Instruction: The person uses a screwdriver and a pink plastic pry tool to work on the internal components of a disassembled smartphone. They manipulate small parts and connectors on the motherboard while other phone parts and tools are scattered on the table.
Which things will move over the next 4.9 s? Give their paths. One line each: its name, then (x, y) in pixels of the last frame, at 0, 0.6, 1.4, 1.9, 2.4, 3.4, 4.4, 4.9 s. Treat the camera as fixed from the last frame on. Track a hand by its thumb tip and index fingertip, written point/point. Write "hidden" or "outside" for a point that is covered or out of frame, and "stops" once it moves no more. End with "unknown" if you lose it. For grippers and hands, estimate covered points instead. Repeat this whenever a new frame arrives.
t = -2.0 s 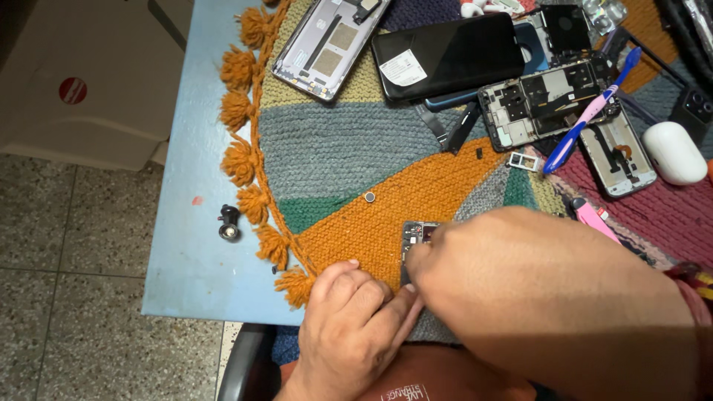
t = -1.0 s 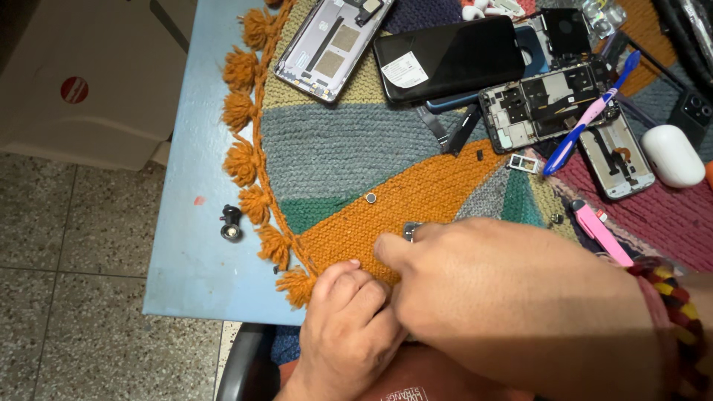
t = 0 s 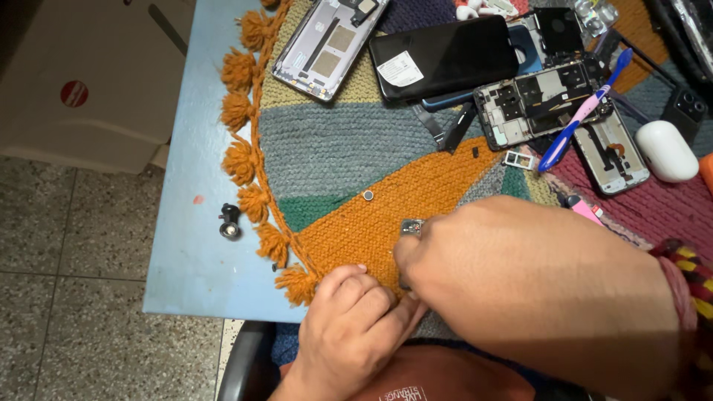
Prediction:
red-handled screwdriver: hidden hidden hidden (460, 235) (507, 186) (515, 197) stops
pink plastic pry tool: (588, 214) (588, 214) (588, 214) (588, 214) (588, 214) (617, 247) (492, 327) (491, 332)
right hand: (442, 298)/(440, 268) (447, 304)/(425, 266) (469, 288)/(433, 259) (477, 264)/(466, 239) (506, 208)/(514, 180) (609, 278)/(607, 244) (485, 356)/(491, 347) (476, 362)/(481, 353)

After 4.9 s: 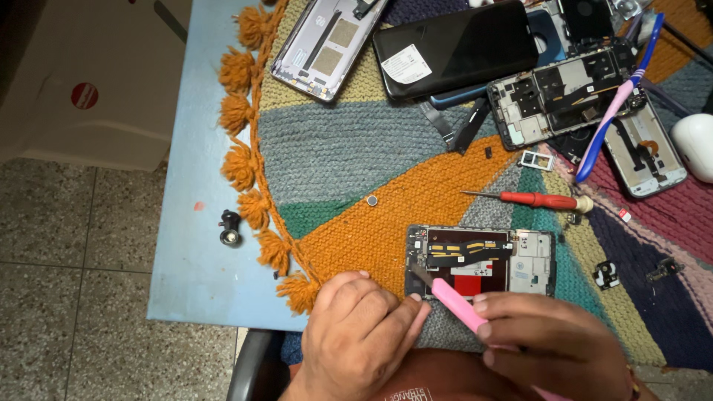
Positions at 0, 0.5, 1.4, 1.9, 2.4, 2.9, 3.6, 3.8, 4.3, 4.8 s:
pink plastic pry tool: (504, 342) (507, 334) (481, 340) (522, 326) (496, 246) (438, 231) (454, 214) (450, 217) (498, 244) (504, 308)
right hand: (489, 368)/(494, 358) (494, 351)/(497, 342) (475, 361)/(471, 341) (496, 345)/(503, 341) (485, 276)/(463, 253) (443, 265)/(413, 249) (462, 241)/(425, 223) (456, 243)/(418, 225) (459, 251)/(456, 232) (471, 311)/(474, 297)

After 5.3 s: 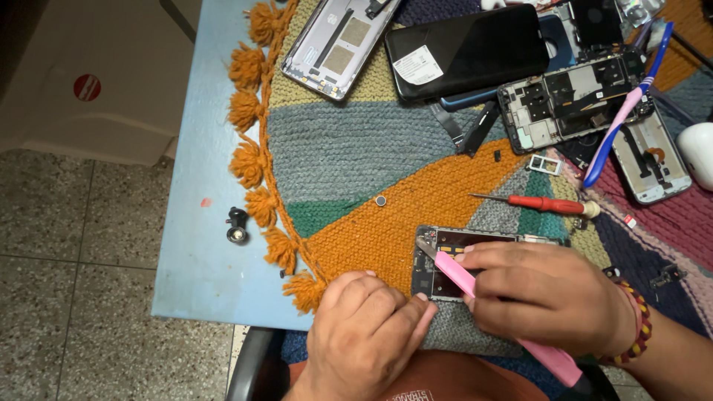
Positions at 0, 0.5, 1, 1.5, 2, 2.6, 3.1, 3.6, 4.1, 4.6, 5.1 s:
pink plastic pry tool: (504, 315) (504, 309) (479, 231) (451, 223) (510, 249) (524, 335) (529, 325) (532, 325) (525, 334) (527, 333) (510, 353)
right hand: (475, 316)/(481, 304) (485, 318)/(481, 301) (449, 252)/(438, 227) (423, 230)/(421, 216) (460, 257)/(455, 230) (473, 323)/(488, 317) (474, 315)/(486, 306) (477, 318)/(490, 307) (480, 337)/(491, 324) (480, 334)/(492, 323) (481, 352)/(475, 338)

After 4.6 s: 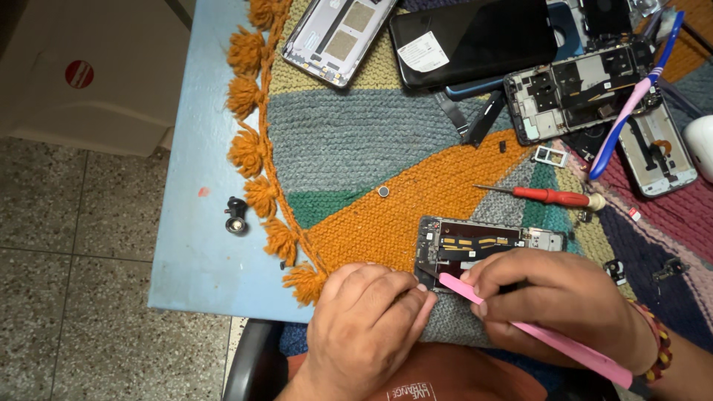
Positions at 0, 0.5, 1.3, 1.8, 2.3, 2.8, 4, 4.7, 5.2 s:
pink plastic pry tool: (528, 326) (510, 346) (514, 347) (540, 303) (538, 322) (503, 355) (565, 282) (542, 291) (529, 371)
left hand: (433, 295)/(422, 293) (435, 296)/(423, 294) (433, 296)/(422, 294) (434, 296)/(422, 295) (434, 296)/(422, 295) (433, 298)/(423, 293) (433, 295)/(421, 296) (423, 304)/(418, 263) (415, 303)/(398, 227)
right hand: (480, 328)/(492, 317) (481, 345)/(475, 331) (490, 352)/(486, 334) (483, 306)/(493, 295) (487, 323)/(492, 305) (486, 365)/(471, 339) (505, 276)/(507, 245) (486, 302)/(488, 274) (500, 374)/(508, 362)

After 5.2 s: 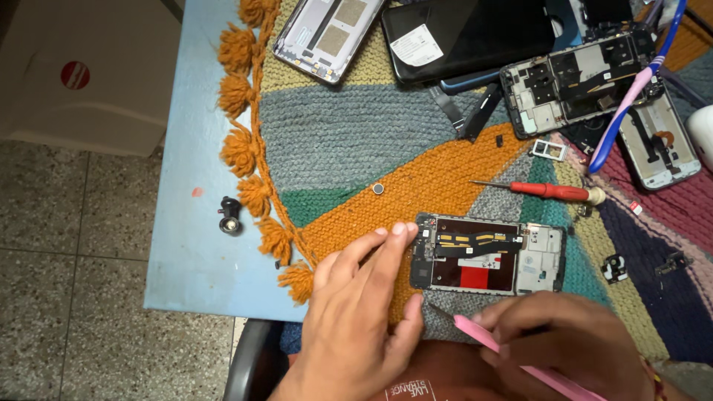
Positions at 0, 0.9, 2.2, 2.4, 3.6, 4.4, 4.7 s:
pink plastic pry tool: (530, 366) (542, 322) (493, 366) (493, 363) (528, 319) (487, 360) (482, 362)
left hand: (415, 300)/(396, 224) (415, 301)/(396, 217) (402, 301)/(392, 214) (405, 295)/(391, 211) (395, 285)/(393, 213) (388, 283)/(392, 215) (406, 294)/(388, 212)
right hand: (501, 370)/(509, 358) (487, 328)/(501, 318) (474, 374)/(459, 345) (470, 368)/(457, 346) (472, 319)/(481, 307) (464, 356)/(453, 337) (469, 361)/(452, 335)

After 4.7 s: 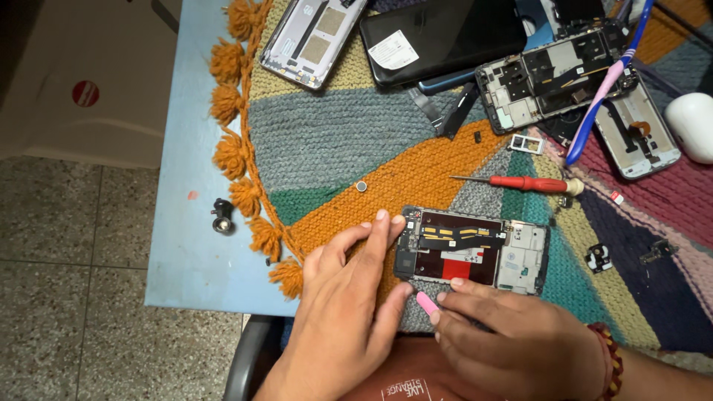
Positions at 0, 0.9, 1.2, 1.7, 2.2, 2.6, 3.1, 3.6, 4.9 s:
pink plastic pry tool: (479, 359) (477, 362) (486, 354) (520, 335) (522, 324) (505, 352) (517, 337) (510, 339) (531, 322)
left hand: (401, 292)/(379, 211) (414, 283)/(419, 248) (385, 276)/(393, 209) (391, 286)/(399, 200) (392, 283)/(413, 210) (381, 282)/(409, 209) (387, 281)/(407, 201) (380, 281)/(404, 201) (393, 277)/(407, 199)
right hand: (466, 358)/(448, 332) (467, 364)/(446, 332) (455, 351)/(448, 341) (470, 330)/(471, 320) (472, 327)/(473, 315) (465, 345)/(464, 335) (467, 332)/(474, 323) (469, 336)/(462, 323) (475, 320)/(478, 308)

